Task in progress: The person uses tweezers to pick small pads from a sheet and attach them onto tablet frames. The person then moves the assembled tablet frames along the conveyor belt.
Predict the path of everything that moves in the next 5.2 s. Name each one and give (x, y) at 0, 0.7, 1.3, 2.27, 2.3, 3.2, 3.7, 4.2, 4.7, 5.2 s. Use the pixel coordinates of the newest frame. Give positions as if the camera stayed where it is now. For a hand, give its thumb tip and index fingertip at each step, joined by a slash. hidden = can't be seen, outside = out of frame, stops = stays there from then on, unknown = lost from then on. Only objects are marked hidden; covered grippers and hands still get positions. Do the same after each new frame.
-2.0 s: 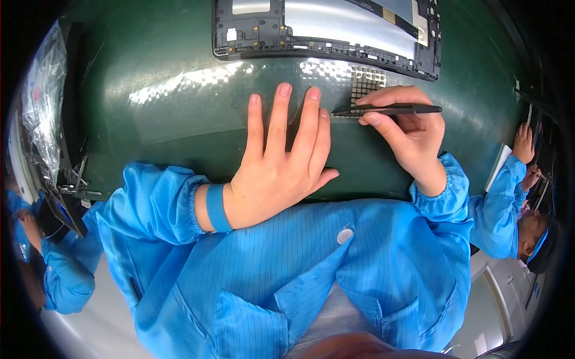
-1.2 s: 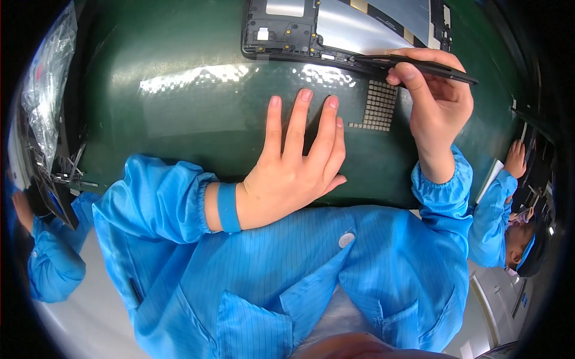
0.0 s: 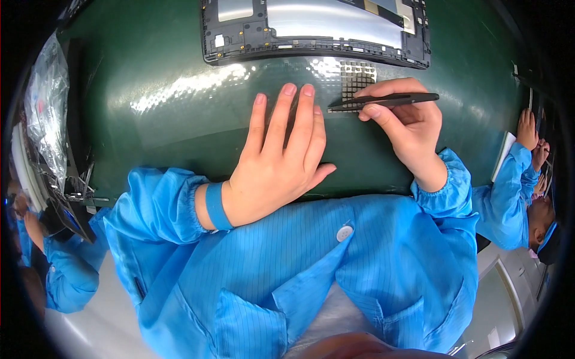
black tweezers: (385, 101) (441, 57) (437, 56) (389, 116) (393, 116) (449, 62) (392, 102) (392, 116) outside outside
left hand: (319, 167)/(314, 112) (318, 168)/(314, 111) (316, 168)/(313, 111) (318, 168)/(321, 112) (319, 168)/(321, 112) (318, 167)/(320, 113) (317, 170)/(325, 111) (320, 167)/(324, 110) (322, 160)/(323, 138) (323, 153)/(323, 134)
right hand: (368, 110)/(372, 90) (433, 59)/(434, 42) (428, 58)/(431, 42) (369, 119)/(375, 101) (371, 120)/(377, 104) (442, 64)/(444, 51) (375, 113)/(378, 93) (372, 119)/(379, 105) outside outside

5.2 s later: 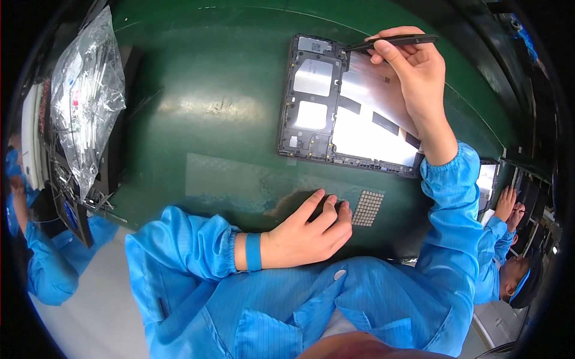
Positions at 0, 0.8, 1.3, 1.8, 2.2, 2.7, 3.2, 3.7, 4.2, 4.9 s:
black tweezers: (391, 41) (505, 167) (488, 172) (480, 155) (466, 127) (400, 184) (400, 192) (409, 152) (398, 152) (398, 183)
black tablet frame with silver plate: (355, 106) (358, 91) outside outside (281, 6) hidden hidden hidden hidden hidden
black tablet frame with silver plate: (487, 184) (471, 185) (465, 162) (393, 113) (362, 115) stops
left hand: (337, 230)/(340, 216) (419, 187)/(431, 168) (286, 34)/(294, 16) (284, 10)/outside (327, 245)/(352, 233) (346, 236)/(371, 199) (346, 239)/(370, 198) (344, 234)/(357, 191) stops
right hand: (382, 45)/(381, 34) (504, 161)/(506, 159) (483, 168)/(488, 166) (430, 113)/(442, 113) (456, 124)/(461, 114) (391, 190)/(394, 175) (387, 196)/(392, 183) (395, 157)/(401, 139) (383, 154)/(390, 139) (388, 187)/(393, 171)

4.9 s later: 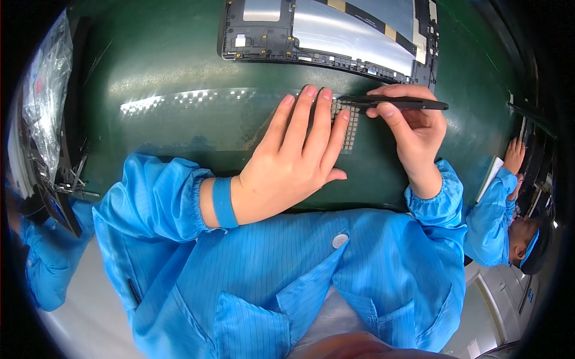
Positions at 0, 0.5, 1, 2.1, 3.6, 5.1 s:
black tweezers: (394, 102) (387, 111) (401, 64) (391, 105) (442, 92) (452, 93)
right hand: (381, 107)/(386, 88) (372, 113)/(376, 94) (384, 72)/(388, 48) (376, 108)/(380, 91) (430, 92)/(436, 74) (448, 95)/(451, 82)

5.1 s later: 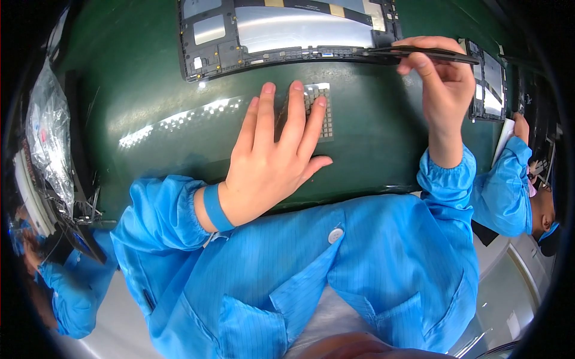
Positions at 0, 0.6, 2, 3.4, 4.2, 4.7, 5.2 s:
black tweezers: (422, 53) (424, 51) outside (471, 4) hidden hidden hidden
black tablet frame with silver plate: (289, 25) (289, 25) (289, 25) (289, 25) outside hidden hidden
black tablet frame with silver plate: (486, 83) (486, 83) (486, 83) (486, 83) (458, 71) (332, 16) (300, 14)
right hand: (419, 56)/(418, 41) (417, 54)/(416, 40) outside outside (486, 70)/(493, 80) outside outside

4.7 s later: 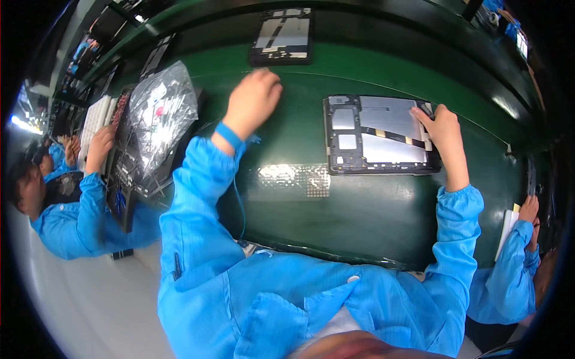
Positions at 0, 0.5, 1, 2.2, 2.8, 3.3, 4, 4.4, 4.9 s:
black tweezers: hidden hidden hidden (385, 190) (384, 160) (384, 166) (381, 190) (393, 162) (394, 171)
black tablet frame with silver plate: (382, 136) (364, 129) (361, 132) (360, 142) stops
left hand: (280, 88)/(277, 82) (329, 261)/(348, 235) (359, 242)/(376, 221) unknown
right hand: (414, 110)/(436, 122) (405, 113)/(427, 123) (412, 113)/(429, 116) (375, 193)/(377, 183) (375, 164)/(376, 152) (374, 169)/(377, 155) (370, 193)/(372, 180) (384, 166)/(384, 153) (384, 175)/(386, 160)

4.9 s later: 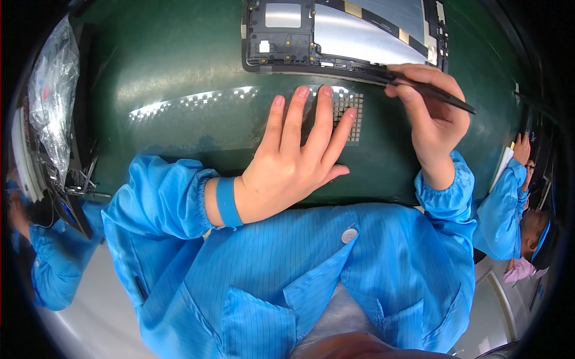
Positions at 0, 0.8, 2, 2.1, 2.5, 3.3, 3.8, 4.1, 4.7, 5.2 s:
black tweezers: (419, 87) (428, 99) (402, 100) (402, 101) (407, 112) (462, 94) (406, 99) (405, 101) (420, 53) outside
right hand: (400, 90)/(406, 67) (412, 99)/(416, 79) (382, 109)/(384, 90) (384, 108)/(386, 89) (387, 111)/(387, 98) (455, 95)/(457, 83) (391, 102)/(393, 85) (389, 105)/(391, 88) (415, 56)/(414, 37) outside

